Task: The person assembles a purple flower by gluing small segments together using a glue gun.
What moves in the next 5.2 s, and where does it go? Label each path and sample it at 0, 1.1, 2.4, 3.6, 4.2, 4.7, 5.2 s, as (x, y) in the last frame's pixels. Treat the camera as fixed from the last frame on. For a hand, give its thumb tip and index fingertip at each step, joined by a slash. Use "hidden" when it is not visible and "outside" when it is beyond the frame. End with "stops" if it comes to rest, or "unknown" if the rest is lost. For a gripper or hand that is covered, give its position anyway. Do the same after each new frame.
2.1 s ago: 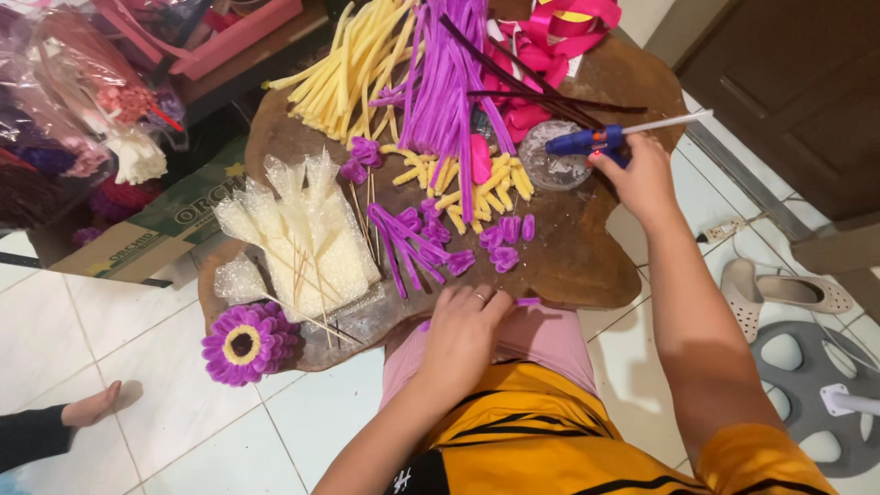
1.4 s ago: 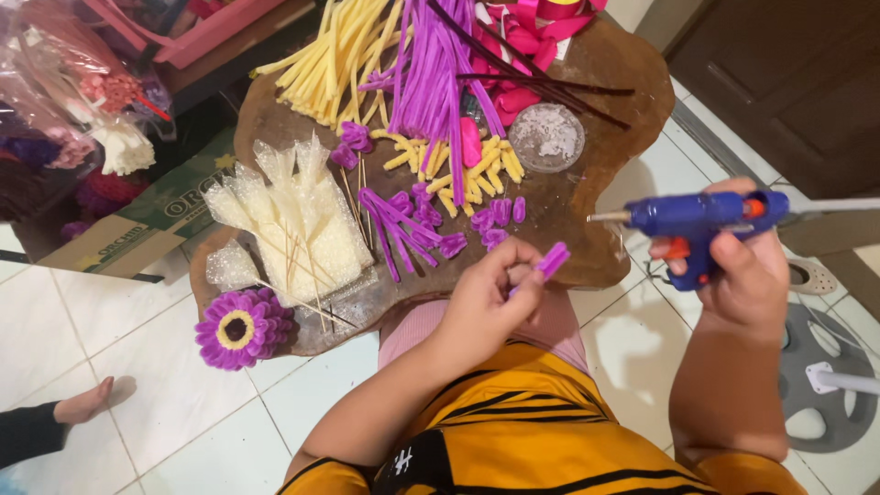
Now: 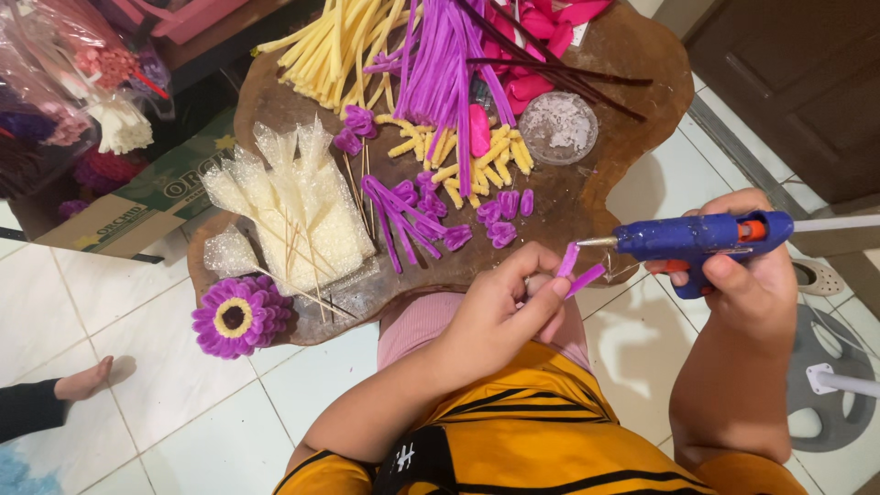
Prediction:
blue hot glue gun: (698, 239) (614, 122) (587, 146) stops
purple pipe cleaner: (567, 278) (510, 256) (537, 270) (546, 279) (546, 284) (539, 308) (535, 326)
left hand: (566, 283)/(558, 290) (505, 257)/(516, 252) (532, 275)/(541, 269) (535, 285)/(549, 272) (537, 287)/(551, 279) (533, 278)/(556, 278) (546, 280)/(567, 297)
right hand: (712, 261)/(704, 224) (605, 135)/(627, 124) (550, 269)/(554, 262) (558, 269)/(563, 268) (559, 270)/(575, 235) (563, 270)/(562, 248) (573, 274)/(567, 255)

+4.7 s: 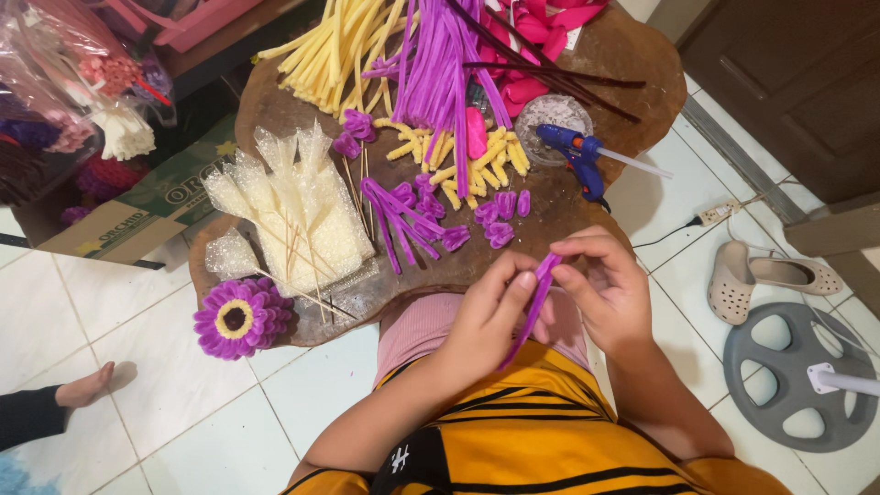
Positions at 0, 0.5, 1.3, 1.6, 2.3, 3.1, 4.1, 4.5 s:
purple pipe cleaner: (533, 305) (530, 323) (536, 327) (533, 327) (536, 330) (528, 321) (527, 320) (471, 246)
left hand: (527, 276)/(550, 276) (540, 277)/(560, 294) (556, 293)/(568, 311) (551, 294)/(562, 311) (559, 295)/(567, 315) (542, 278)/(556, 293) (537, 276)/(552, 286) (442, 209)/(460, 208)
right hand: (556, 268)/(555, 246) (566, 271)/(560, 253) (575, 283)/(569, 282) (576, 277)/(561, 267) (578, 279)/(565, 287) (584, 264)/(547, 253) (586, 246)/(547, 250) (498, 307)/(499, 290)

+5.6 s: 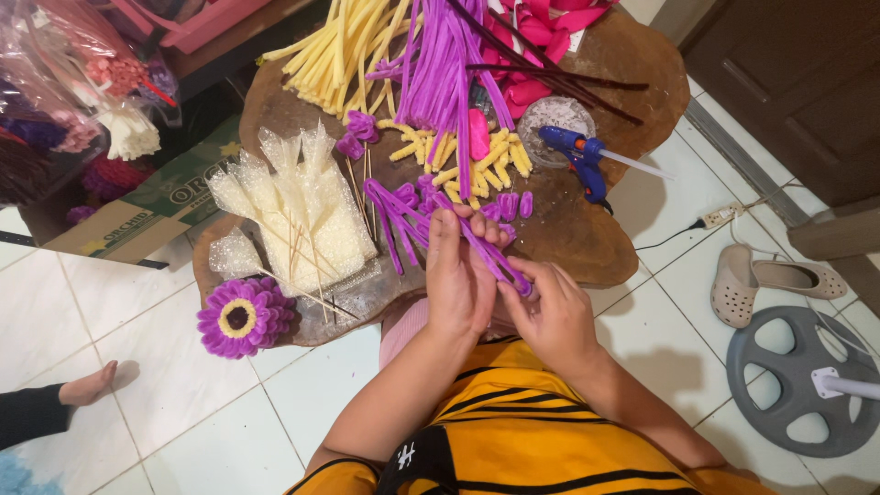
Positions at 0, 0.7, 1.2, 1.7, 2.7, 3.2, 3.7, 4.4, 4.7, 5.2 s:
purple pipe cleaner: (485, 250) (495, 262) (509, 277) (502, 280) (491, 273) (512, 291) (545, 294) (555, 310) (550, 309) (524, 332)
left hand: (445, 216)/(464, 213) (453, 211)/(471, 214) (488, 213)/(504, 222) (474, 213)/(488, 220) (460, 208)/(474, 213) (501, 243)/(517, 250) (539, 285)/(548, 295) (551, 295)/(560, 312) (544, 292)/(565, 317) (541, 338)/(530, 346)
right hand: (502, 285)/(513, 266) (507, 286)/(516, 282) (527, 280)/(505, 316) (520, 295)/(526, 325) (505, 332)/(511, 302) (536, 333)/(537, 318) (539, 299)/(560, 287) (548, 307)/(560, 275) (543, 299)/(557, 272) (531, 326)/(542, 320)

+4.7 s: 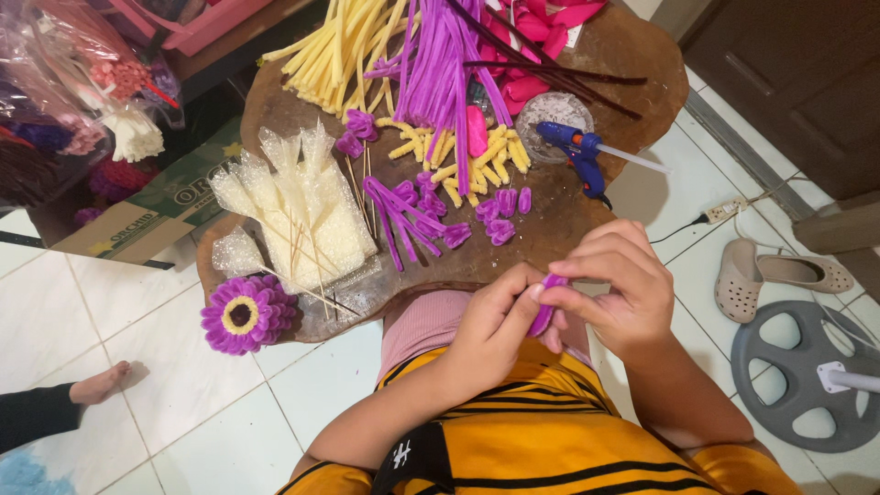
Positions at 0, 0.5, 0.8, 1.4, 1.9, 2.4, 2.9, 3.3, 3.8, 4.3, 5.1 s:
purple pipe cleaner: (546, 302) (522, 326) hidden hidden hidden (497, 364) (510, 346) (521, 332) (516, 323) (511, 322) (537, 278)
left hand: (539, 286)/(560, 310) (539, 332)/(528, 340) (526, 340)/(519, 356) (517, 329)/(518, 347) (517, 336)/(509, 335) (522, 348)/(512, 372) (522, 337)/(516, 364) (523, 341)/(523, 357) (516, 331)/(505, 335) (515, 330)/(497, 327) (544, 303)/(556, 290)
right hand: (538, 292)/(552, 266) (529, 321)/(540, 314) (520, 332)/(531, 332) (522, 320)/(518, 321) (524, 323)/(526, 325) (524, 343)/(520, 336) (527, 330)/(520, 328) (528, 332)/(528, 331) (523, 325)/(519, 321) (513, 331)/(517, 321) (544, 306)/(538, 295)

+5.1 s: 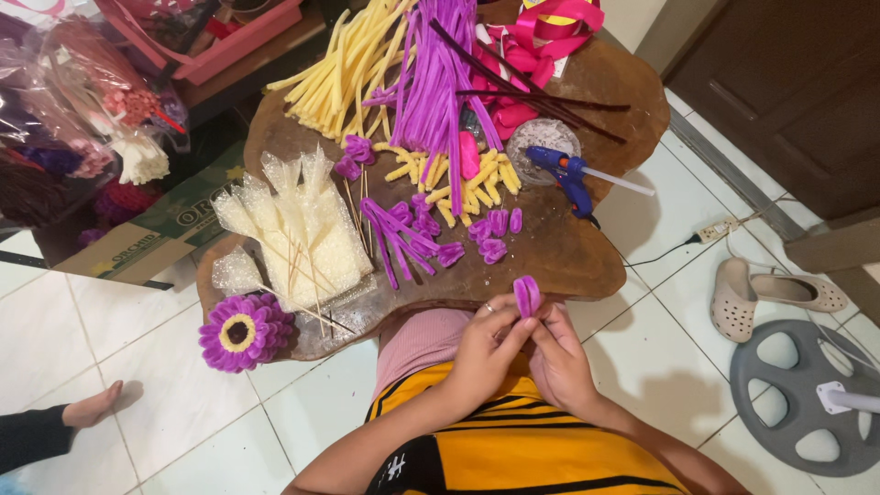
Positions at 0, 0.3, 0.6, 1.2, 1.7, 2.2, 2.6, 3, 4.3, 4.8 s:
purple pipe cleaner: (527, 296) (514, 289) (517, 302) (534, 313) (531, 316) (532, 318) (533, 315) (533, 317) (524, 312) (525, 312)
left hand: (533, 320)/(544, 307) (518, 314)/(530, 311) (515, 328)/(519, 340) (530, 339)/(516, 359) (528, 340)/(510, 360) (530, 339)/(519, 357) (528, 338)/(514, 359) (529, 339)/(509, 361) (520, 338)/(507, 357) (519, 335)/(524, 350)
right hand: (535, 323)/(528, 313) (521, 329)/(511, 319) (540, 330)/(538, 315) (548, 309)/(543, 305) (543, 304)/(532, 295) (545, 299)/(536, 297) (534, 311)/(524, 305) (535, 309)/(524, 309) (515, 318)/(510, 318) (517, 320)/(507, 315)

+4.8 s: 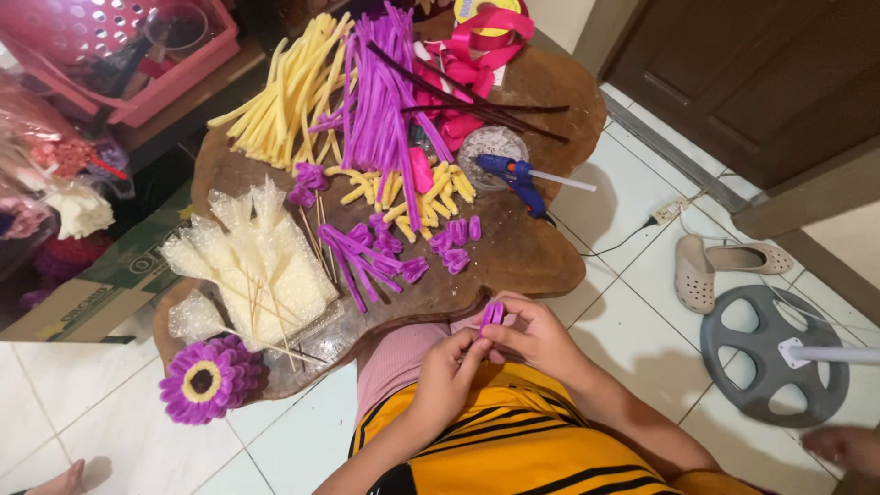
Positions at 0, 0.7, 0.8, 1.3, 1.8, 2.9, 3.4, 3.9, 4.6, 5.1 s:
blue hot glue gun: (510, 170) (510, 170) (510, 170) (510, 170) (510, 170) (510, 170) (510, 170) (511, 169) (607, 208) (609, 260)
purple pipe cleaner: (491, 318) (481, 317) (481, 316) (475, 319) (479, 315) (474, 310) (473, 315) (466, 323) (480, 298) (501, 330)
left hand: (488, 341)/(495, 356) (485, 333)/(484, 322) (483, 331)/(481, 316) (458, 298)/(476, 288) (467, 295)/(478, 279) (463, 286)/(479, 280) (462, 290)/(475, 278) (457, 302)/(468, 288) (472, 276)/(472, 265) (494, 302)/(491, 287)
right hand: (483, 327)/(474, 323) (492, 305)/(485, 301) (498, 303)/(489, 300) (492, 352)/(479, 340) (506, 351)/(493, 334) (484, 355)/(471, 344) (488, 365)/(481, 344) (513, 198)/(543, 160) (614, 233)/(598, 200) (620, 282)/(595, 254)

